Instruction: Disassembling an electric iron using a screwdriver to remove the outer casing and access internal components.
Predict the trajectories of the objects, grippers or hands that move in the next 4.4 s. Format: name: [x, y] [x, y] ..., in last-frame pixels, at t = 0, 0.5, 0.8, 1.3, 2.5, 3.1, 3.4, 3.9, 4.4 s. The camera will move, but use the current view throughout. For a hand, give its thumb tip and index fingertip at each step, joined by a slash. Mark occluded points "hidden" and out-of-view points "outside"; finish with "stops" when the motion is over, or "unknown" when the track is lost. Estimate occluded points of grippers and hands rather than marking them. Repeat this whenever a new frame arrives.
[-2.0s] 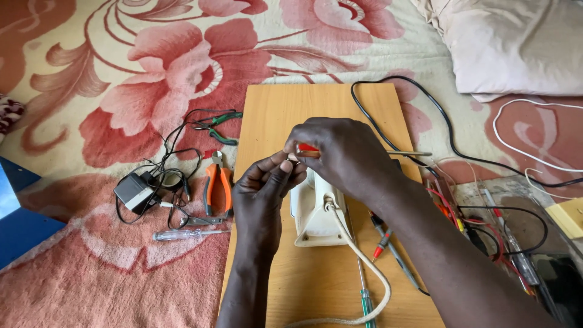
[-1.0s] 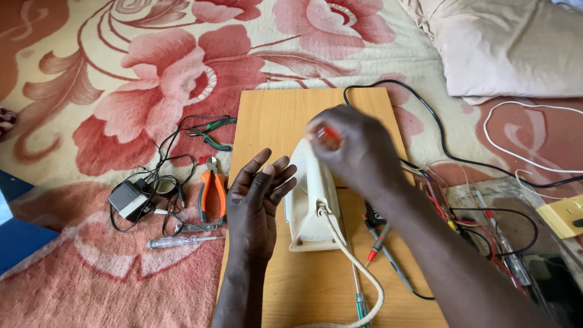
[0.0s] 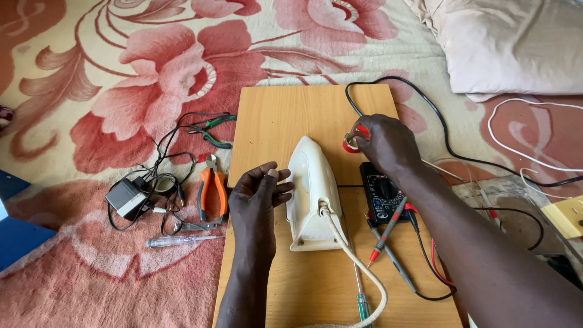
white electric iron body: [312, 194] [312, 194] [308, 195] [307, 201] [284, 210] stops
white iron handle cover: [318, 178] [318, 178] [313, 174] [325, 186] [290, 201] stops
round white temperature dial: hidden hidden hidden [307, 191] [274, 201] stops
red-handled screwdriver: [363, 133] [355, 143] [327, 171] [348, 198] [356, 205] [335, 216] stops
left hand: [274, 172]/[275, 166] [273, 175]/[274, 171] [268, 178]/[269, 178] [276, 165]/[300, 163] [273, 176]/[276, 183] stops
right hand: [356, 139]/[356, 133] [327, 139]/[333, 148] [293, 176]/[320, 147] [317, 194]/[324, 160] [353, 216]/[362, 201] [386, 257]/[386, 256] [374, 268]/[373, 265] [375, 271]/[371, 254] [364, 253]/[366, 251]

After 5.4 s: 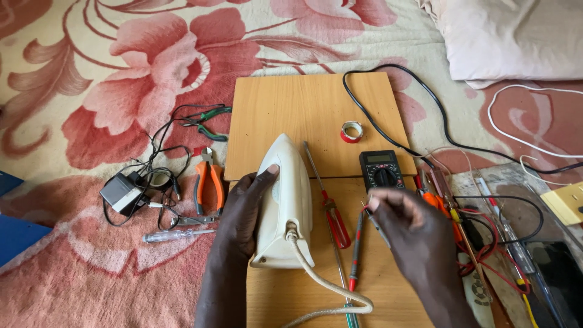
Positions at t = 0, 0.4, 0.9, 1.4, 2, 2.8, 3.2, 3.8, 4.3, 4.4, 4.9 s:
white electric iron body: [283, 203] [284, 203] [285, 202] [285, 201] [295, 194] [297, 189] [294, 192] [297, 208] [296, 212] stops
white iron handle cover: [290, 193] [291, 192] [292, 192] [288, 192] [279, 187] [276, 195] [281, 203] [284, 208] [288, 203] stops
round white temperature dial: [275, 192] [277, 192] [277, 191] [286, 188] [296, 184] [294, 191] [297, 194] [300, 201] [303, 198] [305, 199] [308, 200]
red-handled screwdriver: [329, 204] [329, 204] [329, 203] [349, 196] [361, 197] stops
green-handled screwdriver: [344, 282] [344, 282] [344, 282] [344, 282] [344, 282] [344, 282] [344, 282] [360, 264] [365, 243] [364, 246] [364, 240]
left hand: [275, 168]/[279, 175] [283, 165]/[277, 175] [283, 165]/[277, 176] [275, 167]/[276, 177] [263, 158]/[297, 170] [279, 176]/[281, 143] [293, 173]/[281, 146] [297, 177]/[291, 157] [298, 168]/[295, 157] [297, 166]/[298, 161] [274, 224]/[286, 177]
right hand: [372, 206]/[372, 193] [363, 135]/[360, 128] [329, 184]/[334, 169] [347, 199]/[352, 198] [327, 213]/[327, 190] [328, 216]/[329, 192] [355, 208]/[348, 194] [350, 249]/[353, 246] [353, 224]/[348, 209] [352, 227]/[344, 219] [341, 229]/[337, 219]

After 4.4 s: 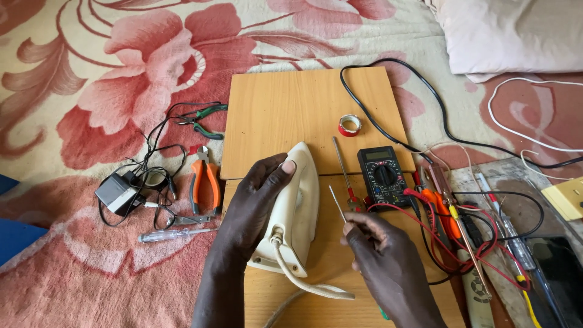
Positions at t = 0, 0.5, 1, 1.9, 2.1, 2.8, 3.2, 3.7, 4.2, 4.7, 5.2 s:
white electric iron body: [291, 211] [294, 213] [298, 213] [298, 210] [295, 211] [298, 213] [300, 217] [299, 215] [306, 214] stops
round white temperature dial: [299, 199] [302, 199] [302, 199] [302, 199] [302, 199] [302, 199] [302, 199] [302, 199] [302, 199] [311, 204] [336, 188]
green-handled screwdriver: [357, 248] [355, 242] [357, 245] [340, 240] [348, 241] [376, 243] [362, 235] [369, 245] [372, 228] [366, 235] [396, 221]
left hand: [290, 165]/[293, 160] [269, 223]/[282, 177] [302, 217]/[289, 178] [299, 214]/[288, 174] [301, 217]/[292, 175] [301, 215]/[293, 175] [303, 221]/[299, 184] [294, 218]/[297, 191] [282, 212]/[291, 186] [286, 219]/[296, 188] [273, 178]/[270, 175]
right hand: [348, 227]/[341, 218] [337, 229]/[333, 219] [342, 237]/[327, 213] [322, 231]/[310, 207] [325, 227]/[308, 203] [337, 228]/[311, 216] [334, 225]/[322, 216] [322, 220]/[317, 222] [341, 213]/[335, 222] [313, 209]/[313, 204] [348, 192]/[342, 192]

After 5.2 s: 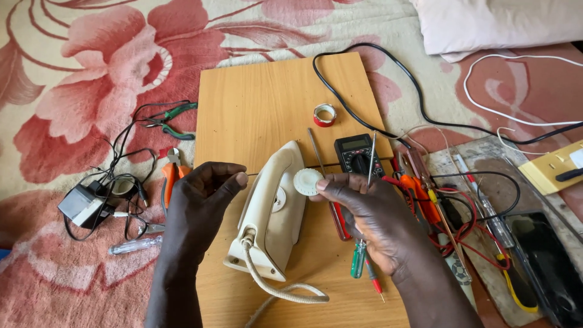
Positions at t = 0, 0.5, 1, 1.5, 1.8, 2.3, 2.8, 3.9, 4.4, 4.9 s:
round white temperature dial: [308, 182] [305, 164] [302, 174] [296, 184] [294, 187] [298, 182] [301, 183] [316, 157] [316, 138] [316, 133]
green-handled screwdriver: [364, 214] [359, 196] [354, 217] [347, 218] [343, 219] [343, 215] [341, 214] [356, 182] [349, 151] [336, 146]
left hand: [244, 177]/[243, 173] [230, 161]/[237, 164] [239, 163]/[247, 157] [271, 173]/[293, 164] [277, 176]/[301, 178] [262, 162]/[278, 162] [266, 179]/[265, 169] [261, 176]/[259, 172] stops
right hand: [322, 186]/[317, 185] [320, 178]/[318, 160] [323, 186]/[314, 175] [320, 189]/[311, 182] [314, 192]/[307, 185] [316, 189]/[312, 186] [318, 190]/[313, 188] [329, 168]/[325, 166] [325, 148]/[323, 146] [326, 125]/[329, 121]

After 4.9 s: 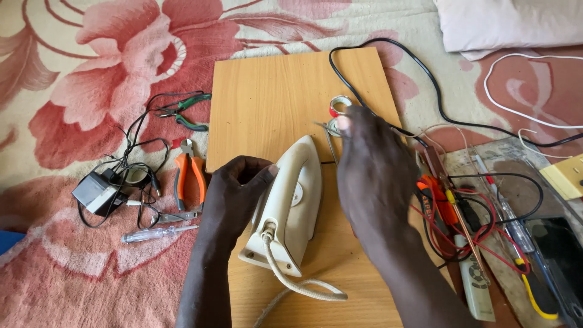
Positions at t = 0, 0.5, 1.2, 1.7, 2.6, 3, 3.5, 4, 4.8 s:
white electric iron body: [287, 208] [289, 205] [284, 185] [279, 178] [278, 170] [275, 171] [278, 175] [275, 170] [279, 169]
white iron handle cover: [281, 193] [279, 196] [260, 181] [250, 172] [255, 166] [261, 162] [272, 167] [272, 161] [282, 155]
green-handled screwdriver: [355, 141] [344, 207] [337, 211] [337, 206] [336, 203] [332, 217] [314, 206] [316, 196] [318, 182]
left hand: [278, 170]/[274, 168] [288, 170]/[286, 181] [271, 175]/[282, 139] [255, 171]/[274, 136] [261, 167]/[266, 130] [269, 149]/[280, 154] [275, 146]/[284, 160] [254, 141]/[263, 138] [275, 178]/[250, 145]
right hand: [346, 119]/[349, 115] [336, 206]/[326, 198] [319, 195]/[319, 181] [321, 199]/[314, 190] [330, 195]/[317, 195] [293, 222]/[292, 212] [279, 222]/[311, 207] [263, 236]/[309, 197] [263, 231]/[322, 193]

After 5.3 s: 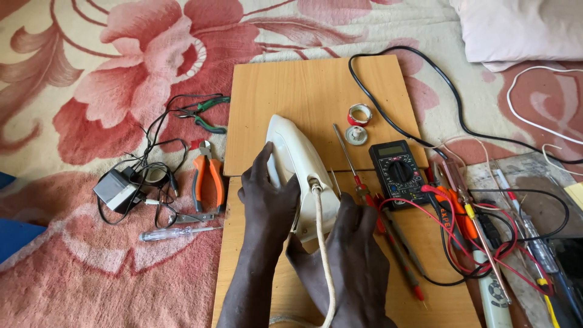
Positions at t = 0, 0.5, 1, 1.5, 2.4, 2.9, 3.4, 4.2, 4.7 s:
white electric iron body: [299, 178] [298, 177] [291, 171] [289, 178] [292, 163] [292, 163] [292, 163] [295, 176] [292, 173]
white iron handle cover: [305, 161] [305, 161] [310, 163] [313, 164] [305, 200] [310, 242] [355, 235] [356, 302] [356, 302]
green-handled screwdriver: [338, 189] [340, 191] [349, 193] [357, 195] [351, 209] [371, 206] [376, 190] [365, 200] [357, 207]
left hand: [293, 180]/[270, 147] [295, 179]/[271, 147] [301, 176]/[266, 147] [287, 157]/[265, 143] [266, 183]/[281, 207] [285, 210]/[332, 233] [308, 203]/[312, 217] [260, 159]/[267, 174] [270, 166]/[272, 175]

